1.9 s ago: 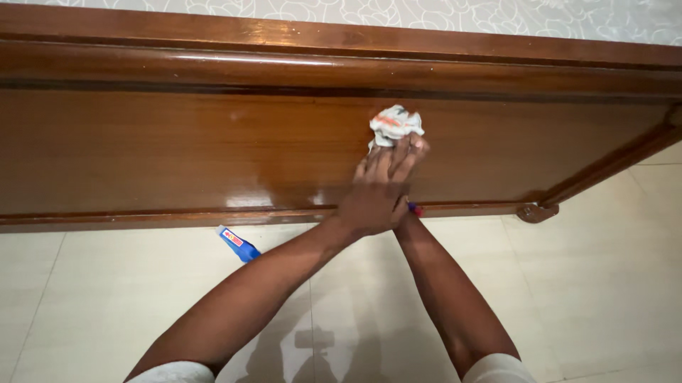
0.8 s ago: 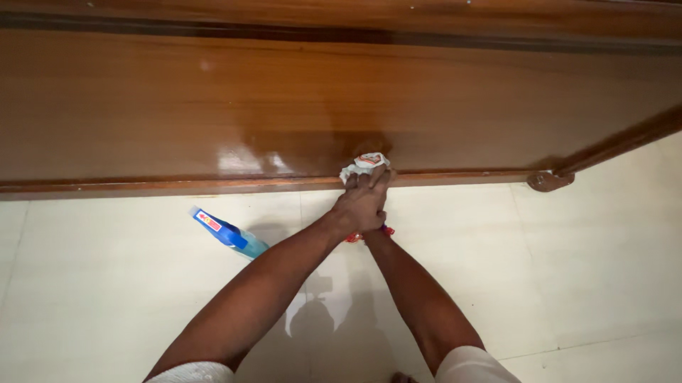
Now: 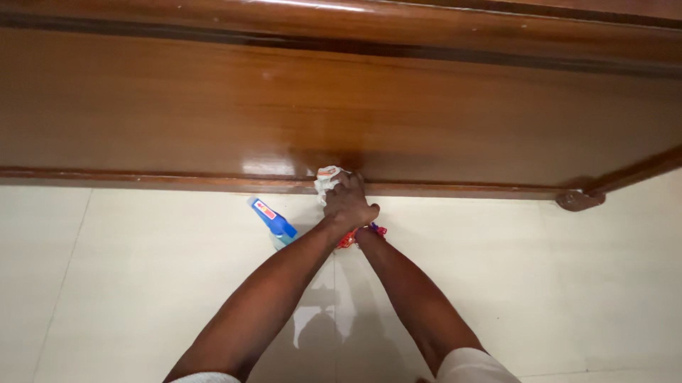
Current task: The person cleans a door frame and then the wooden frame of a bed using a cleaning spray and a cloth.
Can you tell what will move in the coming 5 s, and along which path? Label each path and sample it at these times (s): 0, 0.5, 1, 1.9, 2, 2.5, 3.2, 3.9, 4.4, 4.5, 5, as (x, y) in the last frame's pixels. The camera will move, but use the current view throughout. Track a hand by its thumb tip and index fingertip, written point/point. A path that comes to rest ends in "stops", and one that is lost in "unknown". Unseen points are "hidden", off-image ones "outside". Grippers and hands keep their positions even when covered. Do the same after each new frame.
white cloth with orange stripes: (330, 182) (390, 183) (429, 159) (478, 65) (463, 69) (508, 35) (453, 71) (415, 90) (387, 82) (372, 78) (364, 120)
left hand: (374, 210)/(356, 180) (434, 221)/(423, 182) (423, 172)/(416, 149) (454, 131)/(473, 50) (449, 124)/(461, 41) (486, 142)/(487, 61) (447, 111)/(426, 46) (407, 125)/(375, 82) (400, 116)/(374, 64) (384, 113)/(357, 65) (367, 147)/(345, 118)
right hand: (347, 183)/(344, 182) (396, 191)/(393, 190) (424, 153)/(429, 158) (447, 90)/(436, 61) (457, 85)/(446, 61) (481, 83)/(499, 32) (404, 104)/(419, 69) (395, 130)/(392, 96) (383, 107)/(388, 65) (366, 110)/(369, 68) (359, 150)/(352, 120)

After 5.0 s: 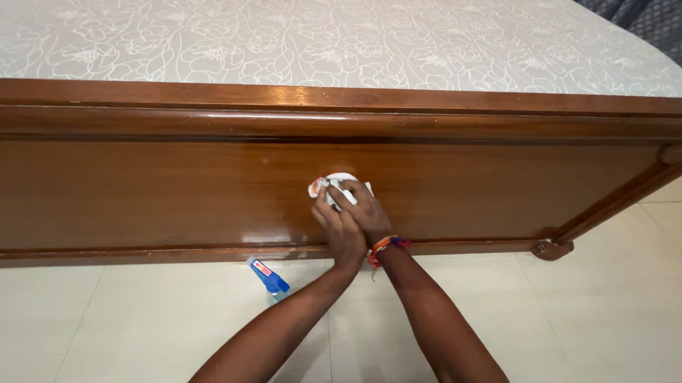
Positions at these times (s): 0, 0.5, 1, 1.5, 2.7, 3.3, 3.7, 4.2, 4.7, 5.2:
white cloth with orange stripes: (339, 188) (382, 184) (328, 161) (366, 165) (402, 162) (416, 209) (400, 235) (399, 224) (396, 181) (381, 157)
left hand: (342, 208)/(324, 188) (397, 205)/(372, 176) (342, 184)/(319, 160) (377, 189)/(360, 159) (404, 193)/(397, 157) (419, 232)/(415, 205) (411, 252)/(399, 230) (411, 243)/(398, 220) (404, 208)/(391, 176) (388, 189)/(371, 152)
right hand: (337, 212)/(330, 189) (384, 205)/(382, 180) (331, 185)/(326, 156) (369, 173)/(376, 161) (392, 178)/(404, 160) (405, 221)/(418, 208) (401, 237)/(412, 231) (390, 224)/(404, 224) (392, 184)/(411, 179) (379, 162)/(397, 150)

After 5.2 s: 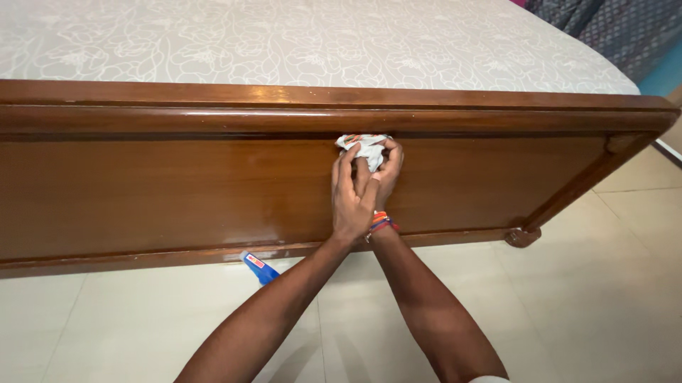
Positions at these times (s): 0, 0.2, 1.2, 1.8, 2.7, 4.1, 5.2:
white cloth with orange stripes: (364, 150) (362, 148) (360, 145) (357, 127) (372, 110) (423, 113) (372, 82)
left hand: (372, 178)/(356, 145) (369, 177)/(352, 143) (345, 162)/(337, 129) (343, 153)/(341, 121) (334, 164)/(336, 102) (309, 137)/(286, 90) (312, 138)/(284, 88)
right hand: (363, 156)/(378, 143) (360, 154)/(376, 142) (358, 149)/(371, 134) (357, 141)/(367, 119) (373, 138)/(373, 102) (407, 141)/(419, 109) (365, 83)/(368, 87)

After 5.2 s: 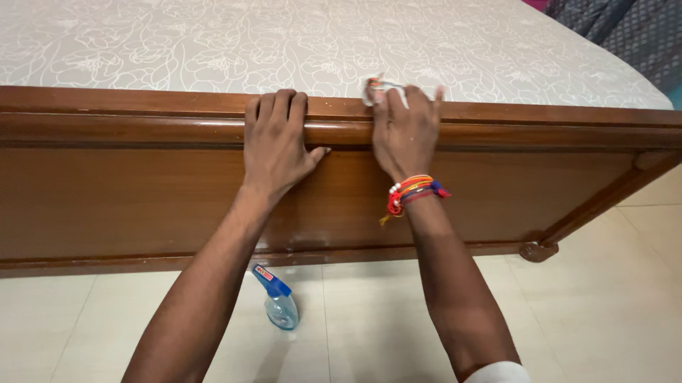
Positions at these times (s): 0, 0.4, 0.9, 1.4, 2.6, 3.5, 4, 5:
white cloth with orange stripes: (390, 94) (328, 113) (435, 102) (316, 109) (343, 112) (322, 103) (414, 107) (404, 112)
left hand: (326, 151)/(299, 99) (323, 148)/(294, 105) (326, 157)/(294, 102) (313, 133)/(300, 91) (320, 151)/(295, 94) (319, 140)/(295, 94) (326, 156)/(293, 97) (327, 158)/(294, 102)
right hand: (383, 96)/(385, 99) (343, 132)/(330, 108) (436, 107)/(430, 107) (316, 127)/(305, 91) (331, 146)/(321, 109) (325, 123)/(315, 91) (403, 116)/(405, 97) (398, 129)/(397, 100)

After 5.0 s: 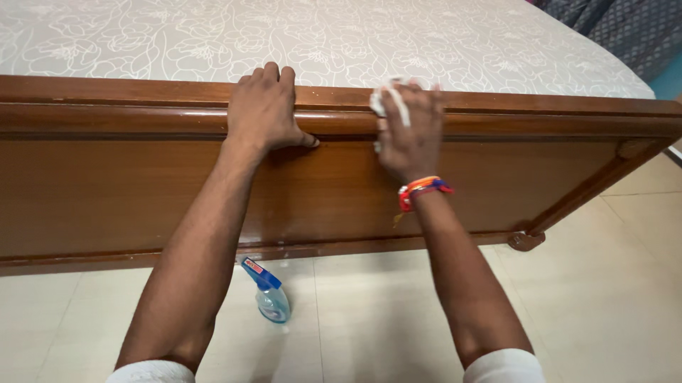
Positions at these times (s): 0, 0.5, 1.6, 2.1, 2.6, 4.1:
white cloth with orange stripes: (391, 101) (382, 96) (395, 153) (381, 210) (398, 205) (336, 164)
right hand: (385, 118)/(384, 88) (368, 106)/(369, 84) (367, 175)/(382, 147) (360, 233)/(372, 206) (367, 204)/(410, 194) (343, 175)/(341, 152)

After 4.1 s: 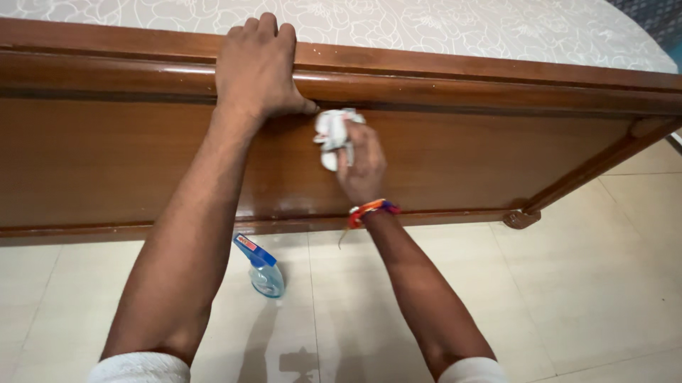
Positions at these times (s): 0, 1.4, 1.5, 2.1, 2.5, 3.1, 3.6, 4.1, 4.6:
white cloth with orange stripes: (337, 135) (349, 127) (325, 133) (337, 206) (376, 183) (338, 124) (328, 174) (378, 145) (388, 140)
left hand: (311, 110)/(279, 48) (311, 113)/(277, 51) (310, 112)/(278, 50) (311, 112)/(280, 52) (313, 113)/(279, 48) (312, 111)/(281, 48) (314, 113)/(278, 50) (313, 109)/(279, 48) (385, 125)/(409, 65)
right hand: (344, 148)/(343, 121) (359, 138)/(354, 120) (333, 146)/(324, 131) (343, 214)/(338, 206) (381, 186)/(383, 180) (337, 132)/(340, 121) (339, 183)/(333, 172) (386, 148)/(392, 136) (377, 149)/(374, 130)

